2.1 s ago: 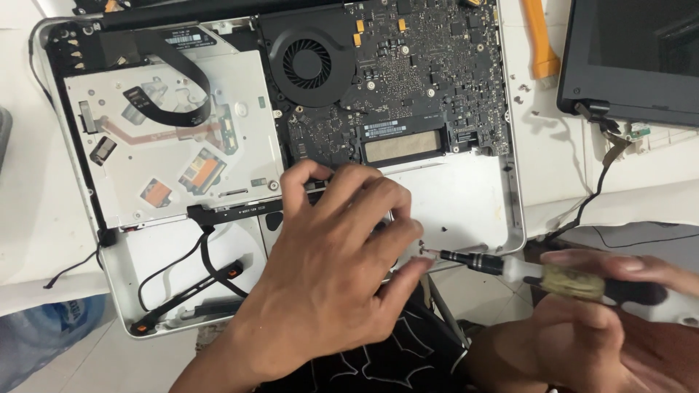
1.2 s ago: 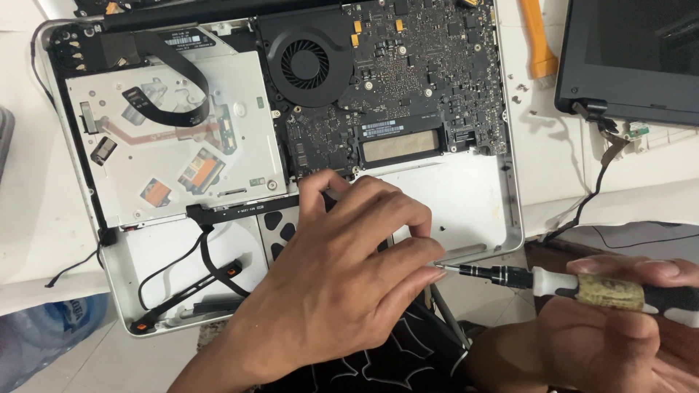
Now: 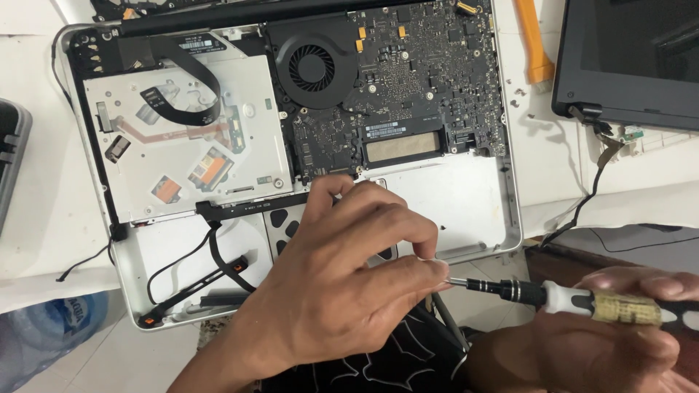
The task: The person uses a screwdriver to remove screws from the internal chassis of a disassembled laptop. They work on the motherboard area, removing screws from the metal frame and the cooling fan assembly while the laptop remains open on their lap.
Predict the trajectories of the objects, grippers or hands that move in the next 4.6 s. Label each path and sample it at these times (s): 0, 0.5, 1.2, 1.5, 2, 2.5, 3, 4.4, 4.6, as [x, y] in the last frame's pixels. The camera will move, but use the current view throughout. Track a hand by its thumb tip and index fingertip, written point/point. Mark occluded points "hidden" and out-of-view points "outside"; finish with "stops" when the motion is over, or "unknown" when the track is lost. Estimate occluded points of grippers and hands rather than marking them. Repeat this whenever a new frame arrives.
black and white screwdriver with yellow tape: [623, 309] [604, 333] [584, 337] [583, 331] [570, 212] [500, 172] [487, 178] [490, 191] [442, 206]
tiny metal screw: [446, 279] hidden hidden hidden [412, 204] [373, 183] [367, 185] hidden hidden
left hand: [447, 273]/[435, 279] [437, 251]/[412, 273] [434, 246]/[411, 260] [431, 257]/[416, 259] [404, 249]/[360, 183] [382, 237]/[359, 186] stops
right hand: [669, 327]/[683, 293] [600, 342]/[657, 312] [629, 371]/[627, 322] [600, 345]/[623, 314] [585, 212]/[617, 200] [479, 174]/[526, 176] [461, 175]/[510, 172] [473, 198]/[533, 174] [457, 232]/[538, 263]

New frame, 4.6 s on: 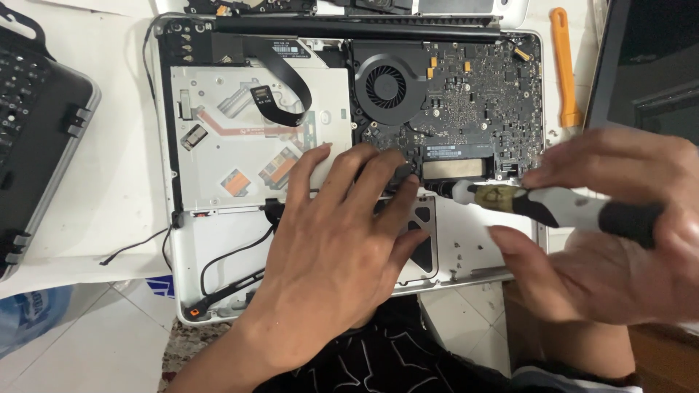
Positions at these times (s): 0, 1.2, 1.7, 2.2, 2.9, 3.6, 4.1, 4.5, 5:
black and white screwdriver with yellow tape: [524, 201] [522, 168] [522, 174] [521, 180] [521, 182] [508, 193] [517, 200] [517, 188] [507, 190]
left hand: [428, 234]/[407, 187] [424, 235]/[409, 187] [425, 235]/[409, 189] [425, 237]/[410, 183] [430, 239]/[408, 200] [428, 250]/[408, 218] [435, 247]/[406, 227] [433, 244]/[404, 226] [433, 240]/[402, 223]
right hand: [507, 233]/[681, 228] [497, 183]/[662, 126] [508, 185]/[671, 149] [505, 189]/[664, 158] [535, 201]/[668, 162] [536, 222]/[632, 189] [507, 226]/[645, 210] [490, 197]/[629, 165] [476, 209]/[623, 197]

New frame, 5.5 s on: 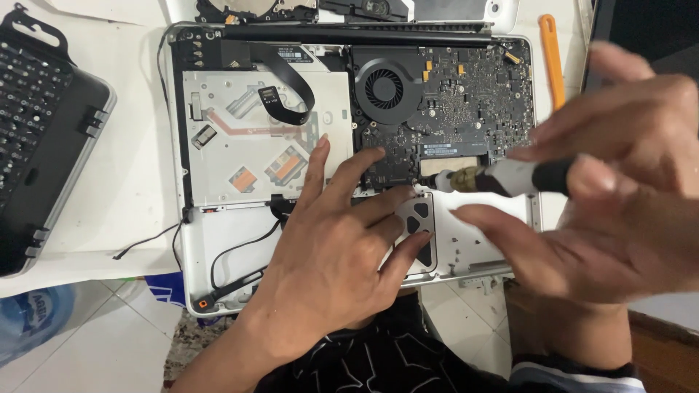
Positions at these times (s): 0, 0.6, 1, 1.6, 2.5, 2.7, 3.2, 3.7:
black and white screwdriver with yellow tape: [491, 178] [498, 188] [497, 188] [507, 181] [513, 167] [502, 178] [486, 165] [487, 169]
right hand: [476, 208]/[585, 202] [493, 199]/[603, 192] [490, 200]/[558, 189] [526, 197]/[622, 177] [498, 178]/[630, 150] [514, 189]/[563, 162] [493, 169]/[581, 139] [499, 170]/[594, 136]

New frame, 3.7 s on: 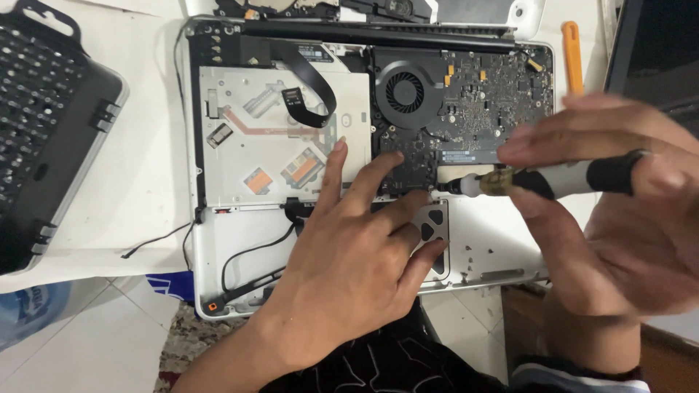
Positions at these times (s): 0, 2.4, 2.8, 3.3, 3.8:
black and white screwdriver with yellow tape: [522, 181] [669, 225] [651, 232] [618, 295] [620, 268]
left hand: [445, 251]/[413, 241] [461, 236]/[458, 193] [461, 237]/[450, 198] [450, 231]/[449, 188] [469, 229]/[468, 179]
right hand: [527, 180]/[660, 158] outside/[659, 241] [682, 242]/[680, 221] [684, 346]/[649, 306] [644, 272]/outside

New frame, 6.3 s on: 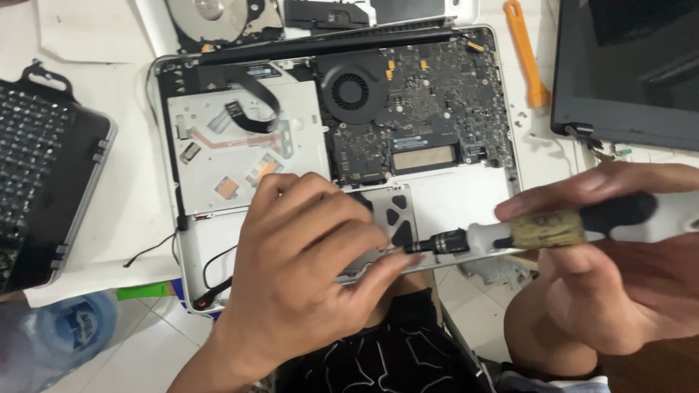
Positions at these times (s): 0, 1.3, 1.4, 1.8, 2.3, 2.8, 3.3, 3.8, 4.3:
black and white screwdriver with yellow tape: [557, 228] [430, 82] [423, 84] [426, 87] [425, 86] [428, 83] [422, 83] [420, 80] [416, 88]
tiny metal screw: [386, 250] [320, 122] [317, 123] hidden hidden hidden hidden hidden hidden
left hand: [415, 253]/[378, 245] [403, 264]/[383, 203] [404, 263]/[384, 204] [407, 261]/[383, 201] stops
right hand: [577, 234]/[639, 201] [435, 98]/[508, 9] [430, 99]/[498, 17] [426, 99]/[511, 28] [427, 95]/[506, 22] [425, 95]/[514, 5] [419, 93]/[507, 14] [422, 98]/[513, 14] [433, 95]/[487, 21]

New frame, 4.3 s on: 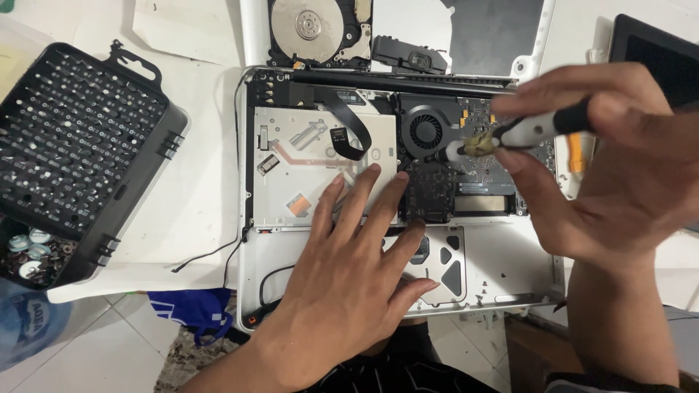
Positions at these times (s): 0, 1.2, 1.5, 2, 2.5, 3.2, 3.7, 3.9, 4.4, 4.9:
black and white screwdriver with yellow tape: [498, 139] [474, 116] [491, 125] [479, 112] [481, 119] [479, 132] [484, 128] [480, 130] [476, 125] [490, 123]
right hand: [499, 145]/[602, 104] [472, 120]/[570, 91] [481, 131]/[581, 95] [484, 122]/[570, 76] [481, 134]/[580, 92] [455, 143]/[560, 129] [470, 133]/[552, 112] [455, 141]/[565, 110] [455, 128]/[556, 110] [477, 128]/[583, 102]

